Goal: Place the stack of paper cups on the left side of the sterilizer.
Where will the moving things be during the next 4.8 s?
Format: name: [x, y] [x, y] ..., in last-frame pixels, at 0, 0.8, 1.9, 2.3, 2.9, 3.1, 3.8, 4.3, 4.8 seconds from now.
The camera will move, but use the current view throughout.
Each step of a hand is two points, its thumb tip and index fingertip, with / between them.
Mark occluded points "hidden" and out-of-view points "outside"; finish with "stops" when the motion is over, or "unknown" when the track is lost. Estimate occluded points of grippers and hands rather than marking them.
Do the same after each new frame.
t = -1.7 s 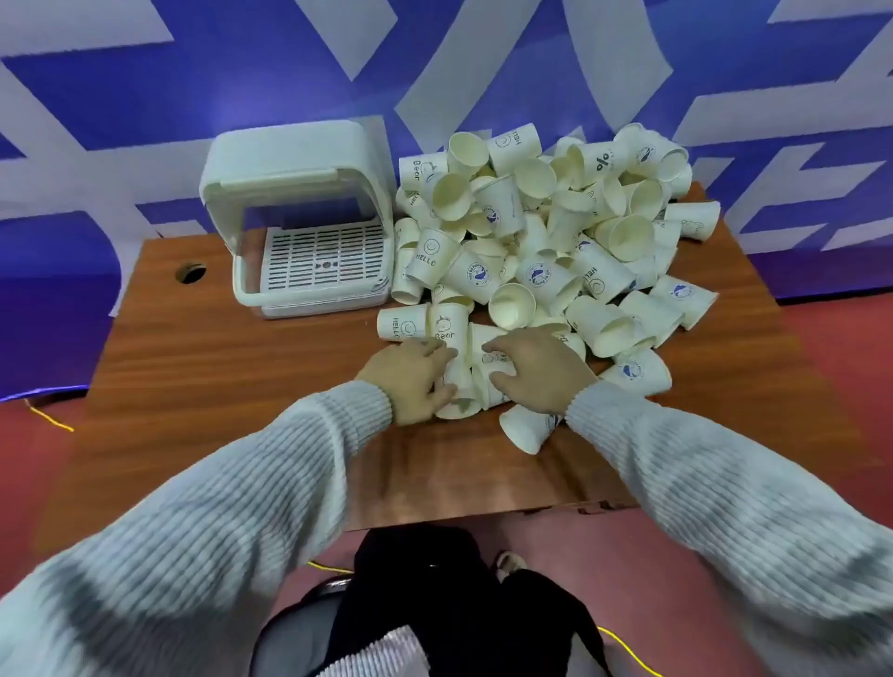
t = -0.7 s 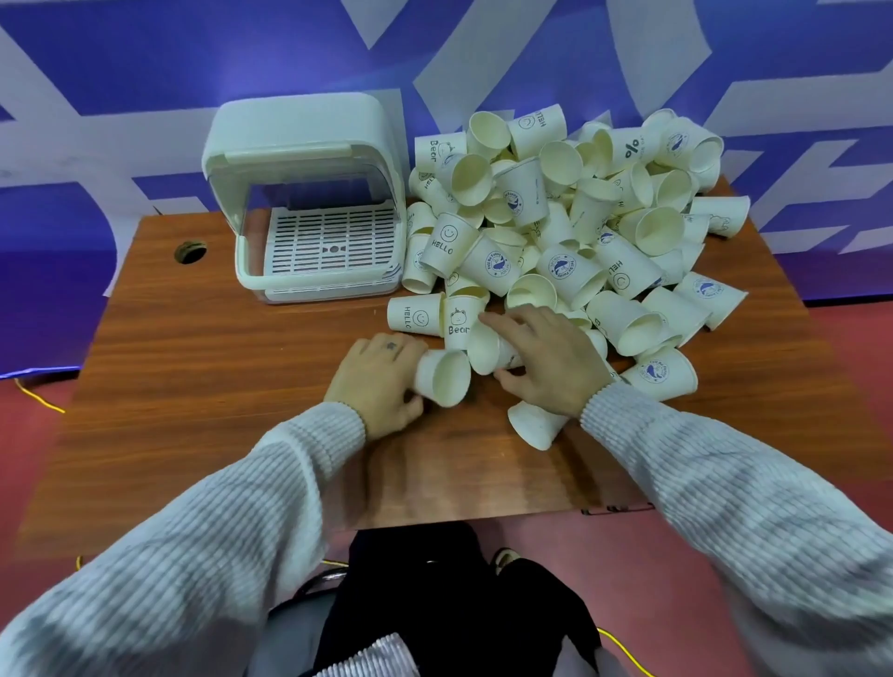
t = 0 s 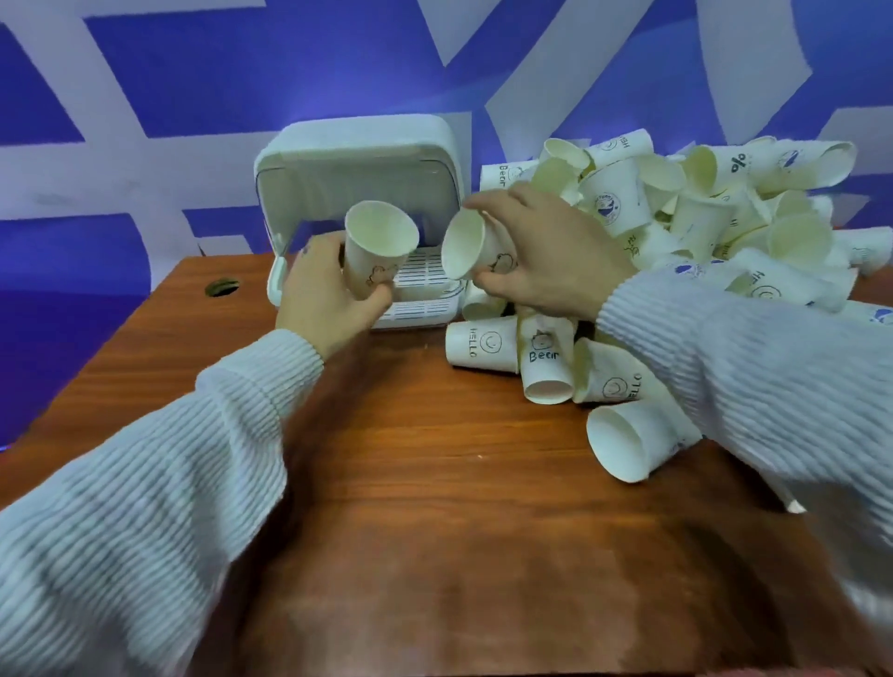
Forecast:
paper cup with bear drawing: [378, 246] [302, 236] [388, 216] [408, 259] [401, 268] stops
paper cup with bear drawing: [479, 246] [404, 229] [407, 287] [403, 300] stops
HELLO smiley paper cup: [483, 345] [483, 345] [483, 345] [483, 345] [483, 345] [483, 345] [490, 354] [481, 329] [344, 238]
paper cup with bear drawing: [546, 357] [546, 357] [546, 357] [546, 357] [546, 357] [546, 357] [546, 357] [550, 368] [450, 227]
left hand: [387, 287]/[358, 250] [334, 262]/[265, 171] [405, 248]/[377, 175] [414, 261]/[400, 235] [460, 290]/[466, 256] [497, 345]/[506, 297] [496, 380]/[499, 318] [486, 358]/[482, 300] [373, 238]/[328, 199]
right hand: [477, 271]/[467, 196] [397, 240]/[434, 174] [401, 270]/[426, 245] [422, 270]/[433, 217] [500, 277]/[488, 254] [522, 283]/[507, 273] [538, 342]/[534, 316] [533, 341]/[527, 309] [481, 222]/[476, 222]

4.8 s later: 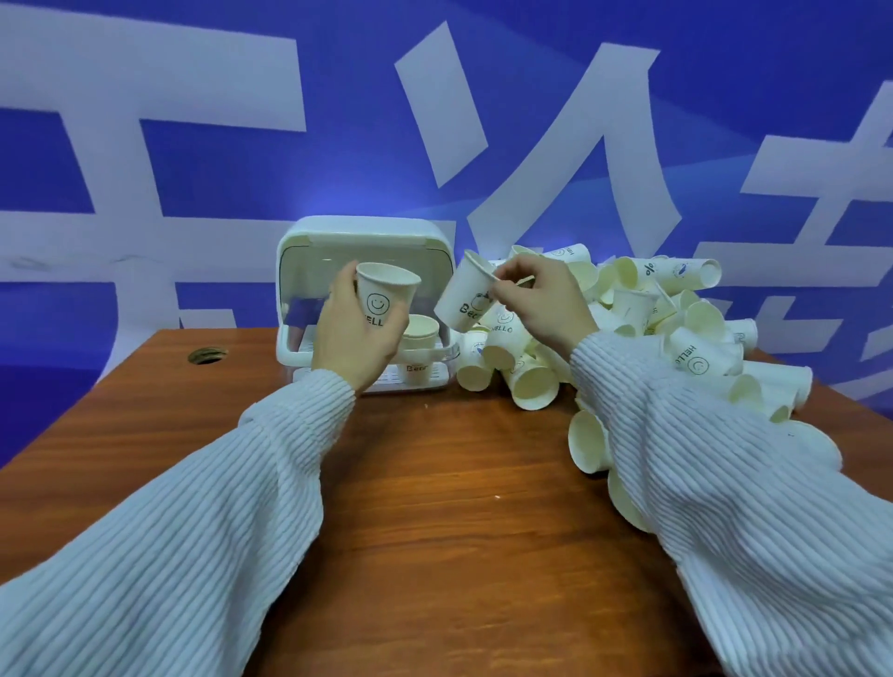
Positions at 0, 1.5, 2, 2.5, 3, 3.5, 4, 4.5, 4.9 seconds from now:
HELLO smiley paper cup: [384, 296] [409, 295] [418, 323] [418, 323] [418, 323] [418, 323] [418, 323] hidden hidden
paper cup with bear drawing: [467, 293] [412, 332] hidden hidden hidden hidden hidden hidden hidden
HELLO smiley paper cup: [592, 440] [592, 440] [592, 440] [592, 440] [608, 437] [478, 312] [362, 294] [363, 295] [369, 279]
paper cup with blue logo: [631, 500] [631, 500] [631, 500] [631, 500] [644, 486] [578, 349] [429, 281] [409, 322] [408, 327]
left hand: [408, 297]/[366, 267] [420, 307]/[395, 261] [439, 331]/[409, 307] [585, 428]/[591, 385] [605, 485]/[615, 405] [487, 331]/[459, 277] [388, 297]/[348, 270] [386, 300]/[345, 266] [384, 277]/[348, 248]
right hand: [496, 288]/[493, 288] [441, 318]/[429, 315] [474, 311]/[463, 301] [621, 370]/[607, 373] [669, 513]/[607, 446] [573, 365]/[569, 297] [421, 290]/[444, 249] [400, 321]/[409, 302] [404, 317]/[418, 299]

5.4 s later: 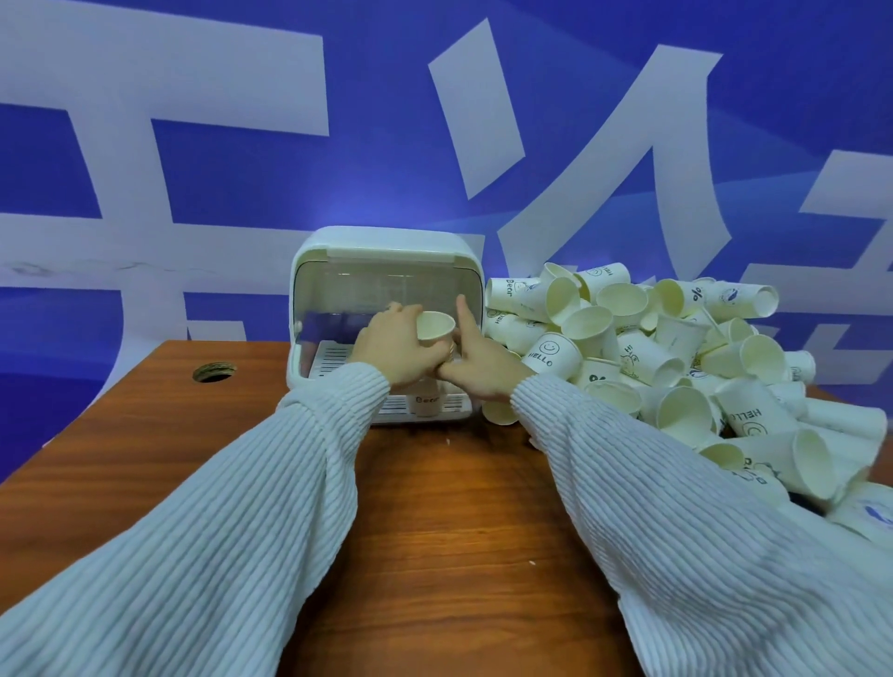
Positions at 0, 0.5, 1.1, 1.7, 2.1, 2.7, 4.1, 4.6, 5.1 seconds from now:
white paper cup: hidden hidden [658, 495] [692, 511] [709, 470] [408, 302] [432, 313] [431, 324] [429, 336]
paper cup with percent sign: [852, 581] [852, 581] [852, 581] [863, 583] [839, 521] [496, 327] hidden hidden hidden
left hand: [449, 340]/[423, 316] [469, 347]/[431, 300] [617, 477]/[678, 447] [669, 534]/[713, 467] [696, 510]/[687, 439] [430, 325]/[385, 265] [448, 315]/[414, 271] [488, 336]/[457, 302] [623, 439]/[630, 386]
right hand: [429, 369]/[461, 293] [475, 365]/[483, 285] [729, 419]/[690, 406] [816, 600]/[832, 519] [815, 545]/[804, 444] [487, 334]/[512, 286] [460, 360]/[463, 280] [526, 357]/[520, 290] [696, 404]/[678, 358]

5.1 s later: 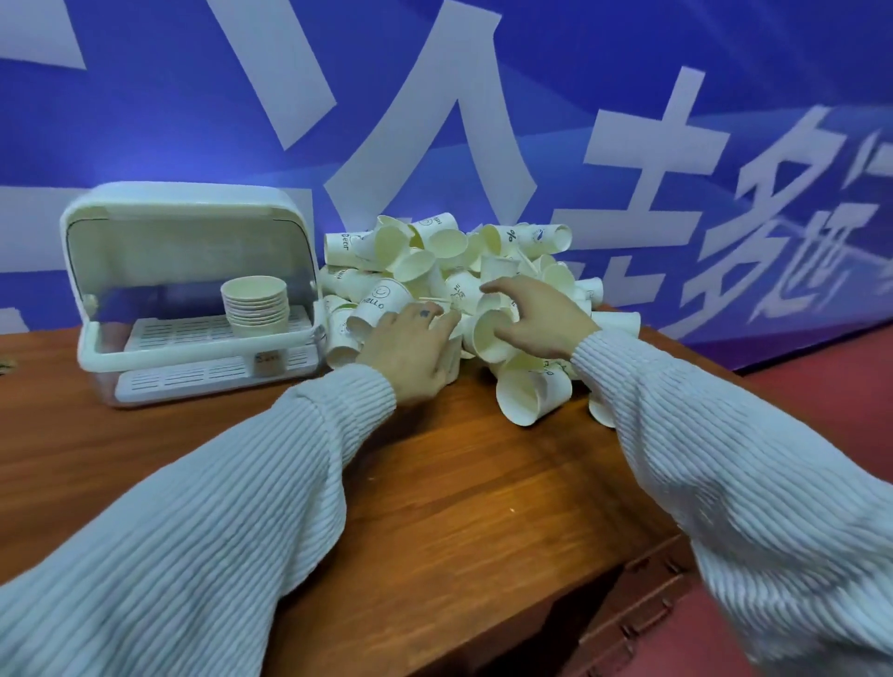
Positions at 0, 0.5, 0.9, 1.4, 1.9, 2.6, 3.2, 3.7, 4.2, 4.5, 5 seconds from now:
white paper cup: [444, 357] [446, 319] [357, 245] [136, 252] [152, 254] [239, 244] [262, 288] [246, 285] stops
paper cup with blue logo: [491, 335] [489, 325] [441, 263] [244, 248] [243, 293] hidden hidden hidden hidden hidden hidden
HELLO smiley paper cup: hidden hidden [463, 368] [463, 368] [463, 368] [463, 368] [463, 368] [463, 368] [478, 379] [480, 371] [334, 265]
white printed paper cup: [533, 392] [533, 392] [533, 392] [533, 392] [533, 392] [533, 392] [533, 392] [533, 392] [529, 398] [517, 387] [441, 294]
left hand: [446, 361]/[450, 315] [461, 329]/[432, 293] [381, 254]/[334, 197] [165, 244]/[93, 197] [169, 245]/[104, 206] [253, 238]/[220, 203] [278, 315]/[253, 264] [441, 353]/[442, 323] [444, 367]/[491, 343] [455, 388]/[473, 340] [362, 287]/[320, 220]
right hand: [497, 321]/[485, 286] [484, 351]/[480, 289] [433, 278]/[458, 230] [228, 264]/[253, 209] [219, 312]/[249, 265] [230, 324]/[269, 220] [272, 336]/[266, 221] [450, 321]/[436, 301] [553, 412]/[504, 357] [523, 414]/[498, 350] [437, 319]/[450, 247]

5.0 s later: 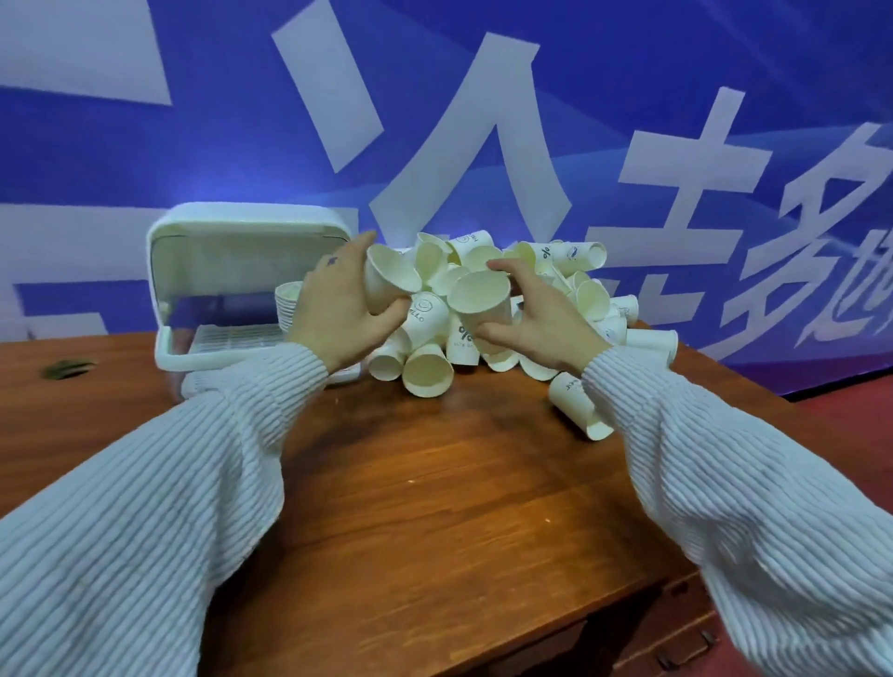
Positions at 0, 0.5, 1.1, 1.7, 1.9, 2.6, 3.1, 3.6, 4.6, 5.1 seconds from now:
HELLO smiley paper cup: [391, 278] [212, 255] [221, 244] [294, 265] [304, 284] [300, 289] [300, 289] [300, 289] hidden hidden
white printed paper cup: [481, 307] [300, 245] [293, 300] hidden hidden hidden hidden hidden hidden hidden
white printed paper cup: [582, 405] [582, 405] [582, 405] [582, 405] [582, 405] [582, 405] [582, 405] [597, 401] [224, 254] [222, 253]
paper cup with blue logo: [652, 411] [652, 411] [652, 411] [652, 411] [652, 411] [652, 411] [652, 411] [654, 412] [303, 241] [296, 290]
left hand: [407, 299]/[370, 237] [244, 264]/[182, 219] [245, 245]/[185, 207] [309, 259]/[274, 231] [317, 285]/[295, 263] [412, 286]/[407, 256] [570, 381]/[579, 339] [584, 426]/[596, 373] [259, 269]/[218, 242] [254, 267]/[205, 235]
right hand: [475, 330]/[489, 263] [290, 268]/[320, 215] [272, 297]/[304, 271] [272, 308]/[304, 280] [297, 314]/[330, 258] [391, 321]/[395, 259] [635, 350]/[629, 335] [671, 393]/[672, 394] [333, 246]/[329, 249] [315, 291]/[294, 293]

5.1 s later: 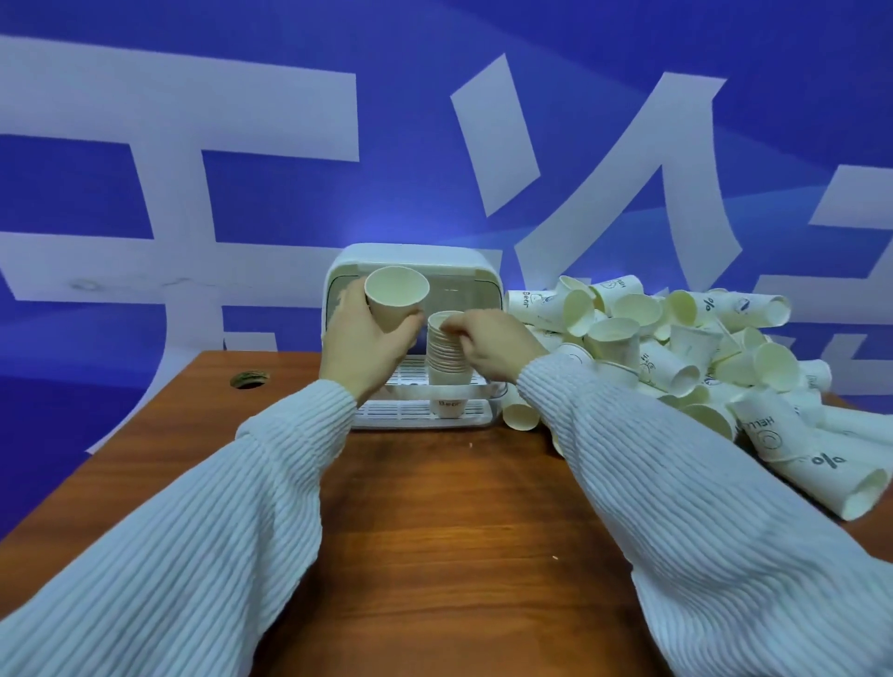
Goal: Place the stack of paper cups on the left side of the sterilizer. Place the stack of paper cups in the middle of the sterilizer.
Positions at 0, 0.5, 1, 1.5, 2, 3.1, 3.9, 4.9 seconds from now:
paper cup with bear drawing: [448, 396] [448, 396] [448, 396] [452, 374] [463, 354] [473, 355] hidden hidden
white printed paper cup: [395, 297] [432, 274] [460, 320] [456, 310] [467, 302] [474, 307] hidden hidden
HELLO smiley paper cup: [569, 368] [569, 368] [569, 368] hidden hidden [575, 367] [470, 314] [441, 307]
white paper cup: [574, 432] [574, 432] [574, 432] [574, 432] [574, 432] [580, 427] [560, 346] [465, 378]
left hand: [422, 313]/[381, 279] [451, 278]/[406, 244] [470, 318]/[450, 289] [474, 344]/[443, 296] [484, 322]/[458, 318] [587, 386]/[549, 348] [491, 331]/[446, 280] [455, 323]/[423, 277]
right hand: [467, 335]/[444, 335] [482, 330]/[468, 308] [500, 338]/[494, 305] [509, 340]/[507, 304] [536, 336]/[534, 301] [557, 435]/[595, 401] [604, 336]/[605, 342] [499, 343]/[498, 343]

